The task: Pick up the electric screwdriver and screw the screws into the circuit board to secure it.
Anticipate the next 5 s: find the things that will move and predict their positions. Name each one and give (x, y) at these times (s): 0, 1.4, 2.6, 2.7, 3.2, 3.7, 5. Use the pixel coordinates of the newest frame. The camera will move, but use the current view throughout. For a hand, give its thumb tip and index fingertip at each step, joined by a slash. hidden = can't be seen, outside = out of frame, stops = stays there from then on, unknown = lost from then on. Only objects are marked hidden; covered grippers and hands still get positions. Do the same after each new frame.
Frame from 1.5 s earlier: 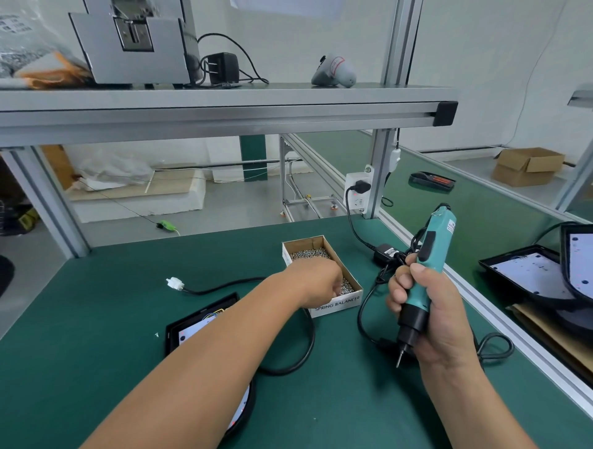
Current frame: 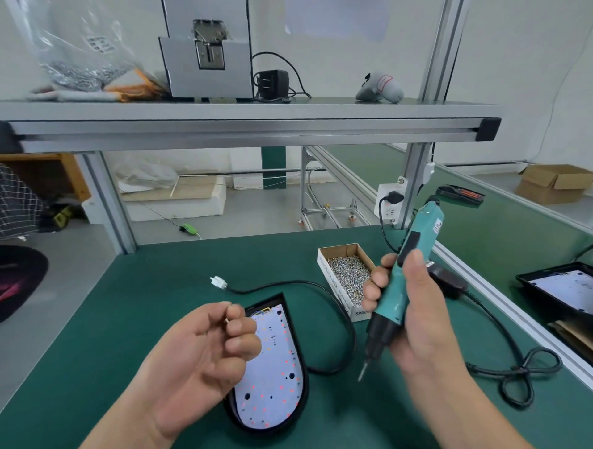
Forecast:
teal electric screwdriver: (403, 278) (350, 264) (352, 263) (353, 263) (353, 263) (352, 265) (332, 288)
small silver screw: (227, 320) (276, 333) (280, 336) (279, 336) (281, 338) (281, 338) (281, 373)
left hand: (246, 321)/(236, 319) (270, 351)/(273, 336) (275, 351)/(274, 336) (274, 351)/(273, 336) (276, 354)/(274, 341) (274, 350)/(272, 339) (267, 346)/(243, 350)
right hand: (406, 251)/(380, 264) (353, 231)/(341, 247) (351, 235)/(338, 250) (352, 235)/(338, 250) (350, 235)/(338, 252) (346, 238)/(335, 257) (328, 262)/(316, 280)

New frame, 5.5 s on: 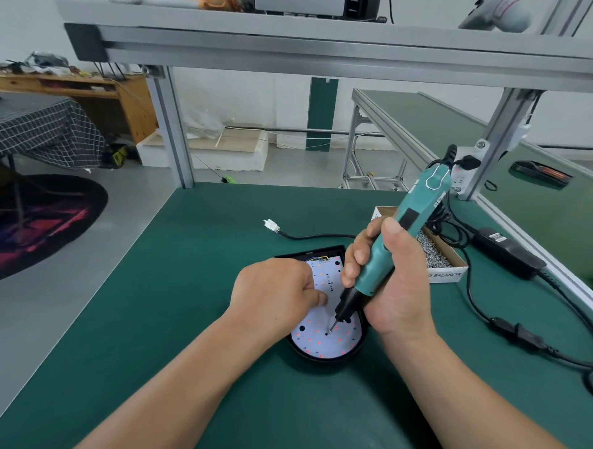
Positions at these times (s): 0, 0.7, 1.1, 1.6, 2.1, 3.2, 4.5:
teal electric screwdriver: (394, 243) (345, 243) (421, 221) (438, 234) (443, 233) (438, 233) (443, 232)
left hand: (324, 287)/(297, 290) (301, 280)/(293, 293) (295, 258)/(296, 263) (333, 271)/(328, 287) (339, 297)/(346, 295) (338, 299)/(348, 291) (338, 299)/(340, 293)
right hand: (380, 223)/(371, 242) (304, 262)/(314, 260) (421, 200)/(392, 209) (473, 197)/(431, 213) (466, 195)/(435, 213) (449, 199)/(426, 219) (449, 201)/(430, 221)

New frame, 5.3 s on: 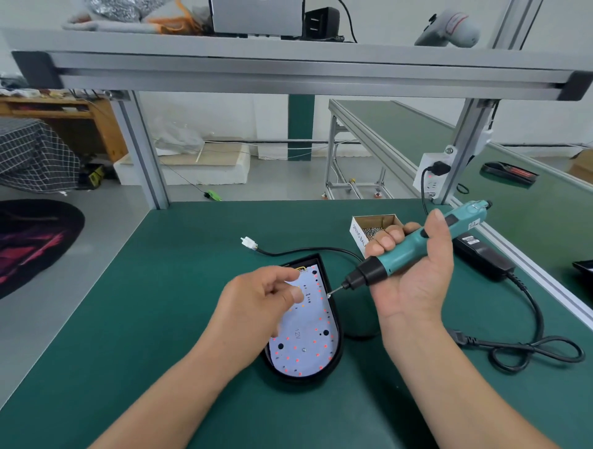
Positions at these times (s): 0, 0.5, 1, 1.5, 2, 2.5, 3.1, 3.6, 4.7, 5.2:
teal electric screwdriver: (417, 245) (412, 232) (402, 238) (404, 234) (405, 237) (402, 215) (386, 218) (357, 207) (394, 221) (389, 223)
black lamp housing with white LED circuit board: (303, 319) (303, 319) (303, 319) (303, 319) (303, 319) (316, 321) (309, 315) stops
small silver screw: (329, 294) (327, 278) (320, 288) (319, 293) (322, 288) (321, 282) (323, 284) hidden hidden hidden
small silver screw: hidden hidden hidden hidden hidden hidden hidden hidden (266, 276) (286, 277)
left hand: (290, 287)/(295, 274) (310, 300)/(310, 302) (317, 295)/(322, 290) (314, 298)/(320, 304) (312, 297)/(311, 284) (315, 307)/(304, 326) (311, 308)/(303, 329) (292, 322)/(306, 332) (273, 276)/(286, 275) (281, 280)/(292, 279)
right hand: (426, 210)/(408, 232) (423, 197)/(405, 218) (413, 200)/(395, 223) (403, 202)/(391, 224) (413, 203)/(397, 225) (380, 196)/(381, 216) (356, 206)/(361, 219) (327, 213)/(338, 220) (399, 190)/(383, 209) (394, 191)/(379, 209)

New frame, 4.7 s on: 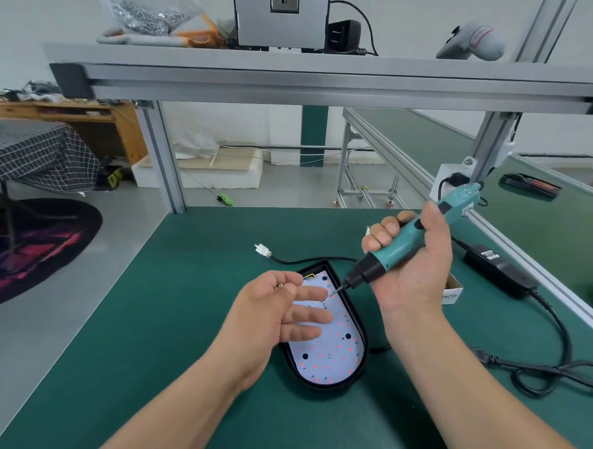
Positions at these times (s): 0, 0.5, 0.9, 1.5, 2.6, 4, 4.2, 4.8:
teal electric screwdriver: (413, 235) (410, 237) (406, 237) (410, 237) (408, 238) (404, 243) stops
small silver screw: (281, 285) (301, 287) (311, 287) (322, 300) (321, 300) (320, 298) (322, 296) (326, 295)
left hand: (288, 286)/(302, 285) (296, 290)/(307, 290) (304, 293)/(313, 295) (321, 305)/(321, 303) (322, 310)/(324, 300) (321, 307)/(317, 287) (297, 294)/(296, 275) (307, 322)/(292, 285)
right hand: (419, 204)/(402, 222) (414, 205)/(399, 222) (410, 206)/(396, 223) (414, 204)/(399, 223) (412, 205)/(396, 223) (408, 209)/(393, 230) (412, 210)/(397, 231) (407, 212)/(397, 231)

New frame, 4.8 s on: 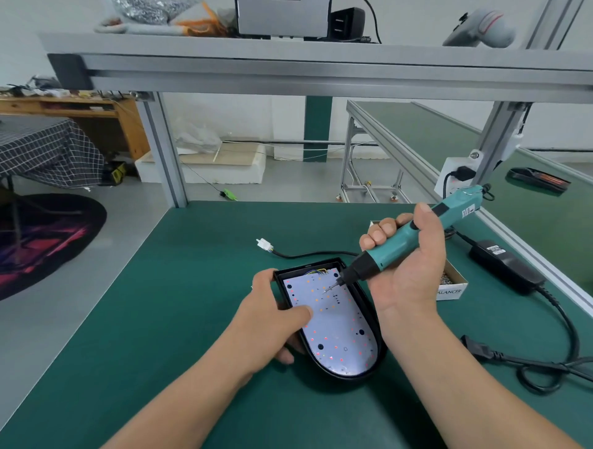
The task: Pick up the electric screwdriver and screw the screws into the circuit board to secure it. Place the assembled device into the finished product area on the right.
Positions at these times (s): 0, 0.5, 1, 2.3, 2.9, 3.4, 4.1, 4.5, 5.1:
teal electric screwdriver: (410, 236) (391, 232) (383, 233) (456, 244) (507, 304) (509, 298) stops
black lamp housing with white LED circuit board: (330, 319) (335, 347) (335, 348) (332, 339) (336, 336) (333, 335) (315, 300) (291, 290) (316, 282)
small silver screw: (328, 290) (310, 303) (306, 305) hidden hidden hidden hidden hidden hidden
left hand: (309, 317)/(293, 280) (310, 328)/(310, 282) (310, 327)/(314, 282) (304, 315)/(308, 269) (308, 304)/(319, 293) (299, 315)/(322, 293) (277, 266)/(291, 248) (259, 261)/(270, 263) (289, 281)/(303, 265)
right hand: (411, 206)/(401, 225) (375, 211)/(373, 229) (366, 213)/(364, 229) (448, 208)/(442, 227) (475, 276)/(494, 282) (374, 248)/(371, 247) (360, 252)/(344, 245) (381, 240)/(363, 254) (341, 297)/(337, 255)

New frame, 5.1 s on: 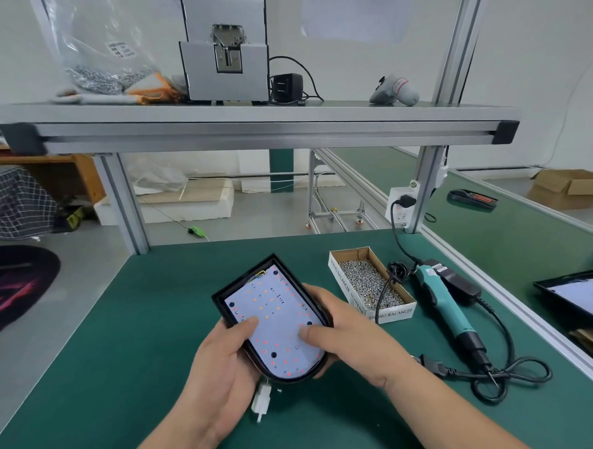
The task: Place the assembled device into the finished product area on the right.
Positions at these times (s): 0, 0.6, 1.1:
black lamp housing with white LED circuit board: (274, 319) (378, 268) outside
left hand: (251, 321)/(265, 303) (251, 322)/(263, 312) (285, 374)/(298, 353)
right hand: (301, 331)/(295, 290) (421, 289)/(416, 240) outside

